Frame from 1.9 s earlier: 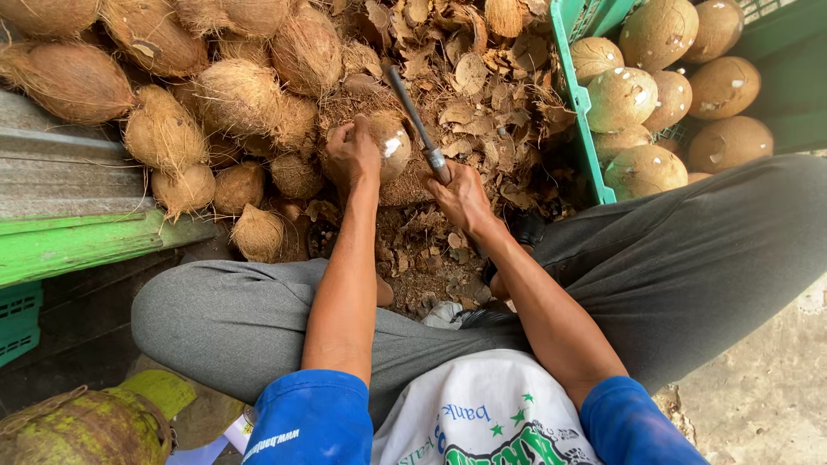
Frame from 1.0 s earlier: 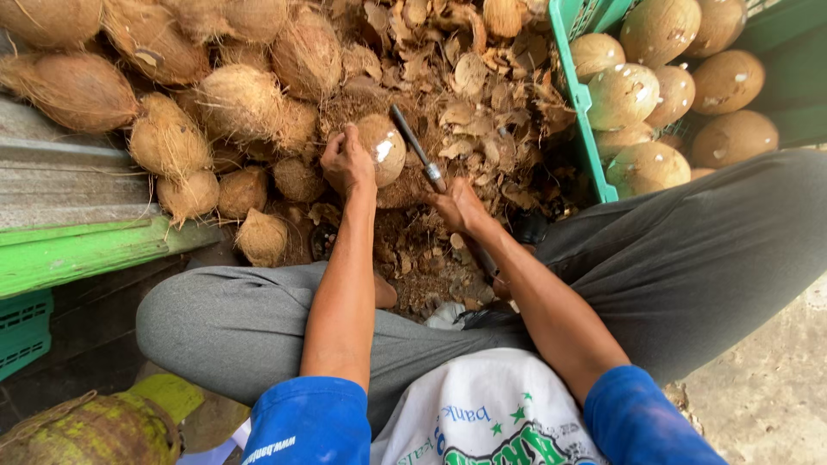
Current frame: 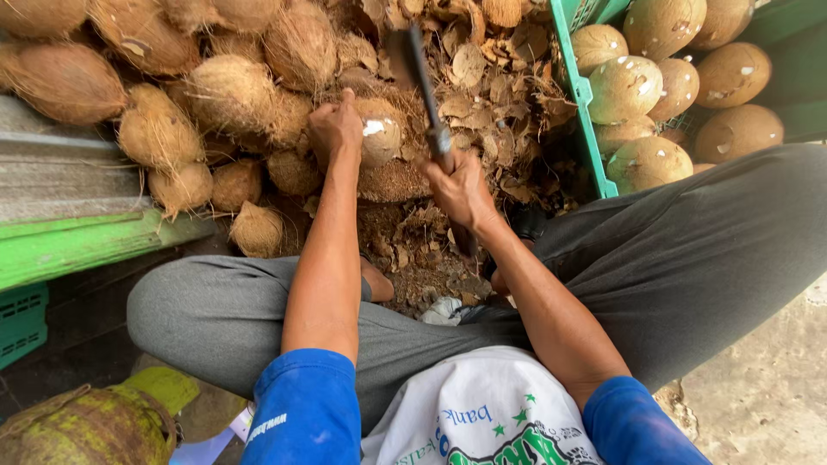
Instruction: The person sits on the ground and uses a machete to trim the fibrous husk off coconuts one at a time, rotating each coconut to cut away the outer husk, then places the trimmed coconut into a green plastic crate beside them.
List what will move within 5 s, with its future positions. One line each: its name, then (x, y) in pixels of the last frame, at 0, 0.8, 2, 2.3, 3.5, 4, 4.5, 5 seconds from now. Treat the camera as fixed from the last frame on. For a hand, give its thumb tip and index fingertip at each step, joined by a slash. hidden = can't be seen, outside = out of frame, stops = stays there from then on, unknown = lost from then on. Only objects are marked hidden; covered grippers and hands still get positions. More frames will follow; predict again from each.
brown coconut with white chipped spots: (368, 133) (366, 135) (370, 146) (378, 142) (359, 154) (372, 146) (376, 146) (378, 149)
machete with dark blade and metal collar: (435, 125) (418, 146) (420, 157) (426, 154) (413, 166) (429, 155) (422, 154) (434, 143)
left hand: (346, 94)/(351, 119) (348, 101)/(351, 119) (356, 112)/(356, 121) (362, 111)/(361, 120) (342, 120)/(332, 136) (350, 105)/(359, 127) (355, 109)/(359, 127) (358, 117)/(365, 137)
right hand: (425, 161)/(440, 179) (407, 169)/(425, 185) (415, 184)/(438, 194) (423, 180)/(437, 192) (416, 200)/(430, 208) (423, 180)/(435, 195) (417, 185)/(435, 201) (429, 179)/(438, 197)

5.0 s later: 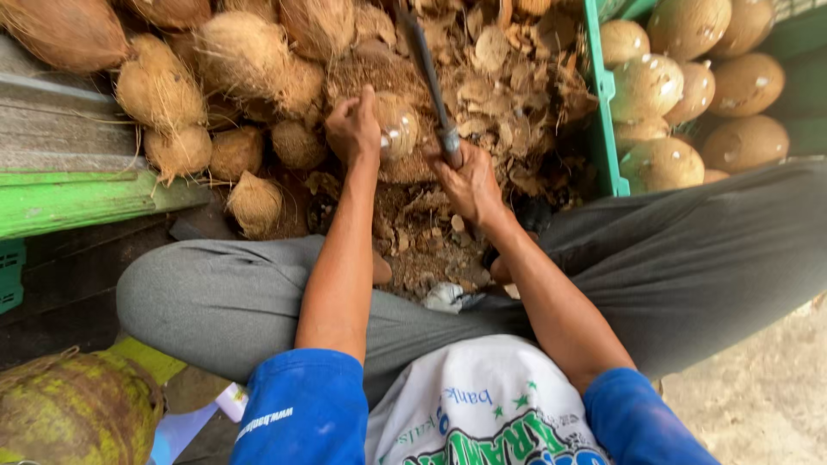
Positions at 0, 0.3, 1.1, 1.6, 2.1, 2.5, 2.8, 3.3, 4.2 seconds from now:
machete with dark blade and metal collar: (445, 124) (445, 126) (446, 131) (458, 105) (451, 130) (437, 138) (435, 133) (449, 120) (438, 133)
left hand: (367, 91)/(372, 113) (362, 86)/(366, 106) (348, 90)/(355, 106) (359, 89)/(367, 106) (357, 90)/(365, 112) (363, 95)/(370, 115) (343, 97)/(356, 112) (365, 99)/(353, 103) (363, 102)/(353, 103)
right hand: (436, 161)/(444, 180) (438, 156)/(441, 167) (438, 155)/(448, 162) (445, 143)/(453, 157) (433, 153)/(434, 168) (433, 165)/(435, 171) (435, 169)/(436, 176) (433, 148)/(437, 165) (433, 160)/(438, 175)

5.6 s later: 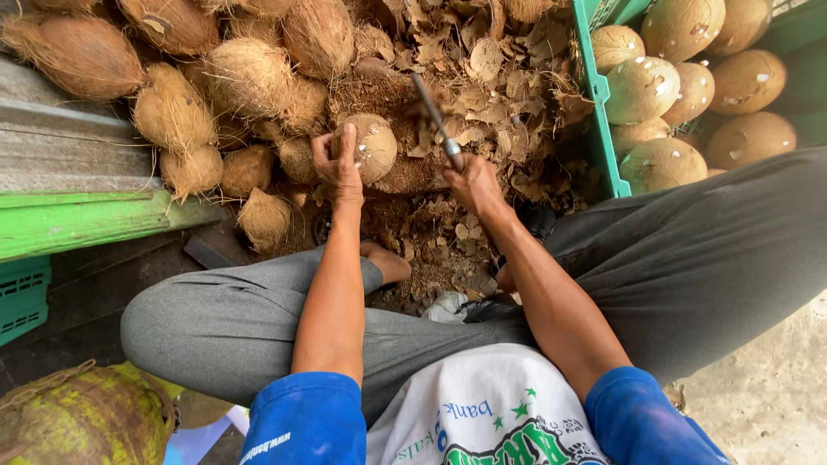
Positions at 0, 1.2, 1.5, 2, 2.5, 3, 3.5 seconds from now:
brown coconut with white chipped spots: (364, 147) (384, 130) (383, 129) (385, 130) (386, 132) (379, 144) (381, 141)
machete with dark blade and metal collar: (447, 141) (457, 121) (462, 113) (445, 132) (427, 141) (433, 151) (438, 146)
left hand: (346, 128)/(338, 132) (360, 99)/(367, 121) (361, 98)/(364, 119) (362, 96)/(368, 117) (363, 101)/(367, 124) (360, 111)/(365, 123) (352, 110)/(364, 124)
right hand: (449, 170)/(449, 177) (435, 152)/(445, 174) (442, 151)/(445, 167) (432, 156)/(443, 177) (427, 165)/(431, 176) (436, 186)/(439, 190) (427, 169)/(439, 189)

